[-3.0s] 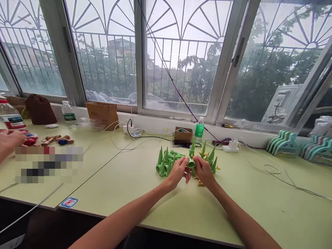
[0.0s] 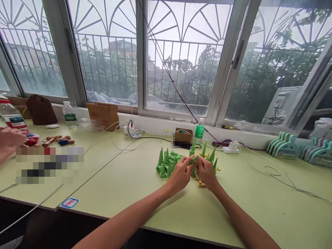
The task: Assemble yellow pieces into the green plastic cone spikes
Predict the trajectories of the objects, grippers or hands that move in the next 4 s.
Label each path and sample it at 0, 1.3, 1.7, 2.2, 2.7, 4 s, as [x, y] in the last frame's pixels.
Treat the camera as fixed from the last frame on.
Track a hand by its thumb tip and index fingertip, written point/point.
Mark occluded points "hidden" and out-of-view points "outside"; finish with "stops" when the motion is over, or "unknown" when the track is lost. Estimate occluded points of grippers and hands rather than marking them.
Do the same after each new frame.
green plastic cone: [193, 160] [193, 165] [195, 171] [195, 172] [193, 170] [193, 169]
left hand: [193, 165]/[198, 157] [191, 159]/[191, 172] [194, 161]/[191, 170] [195, 165]/[191, 168] [197, 167]/[193, 167] [197, 167]/[193, 166]

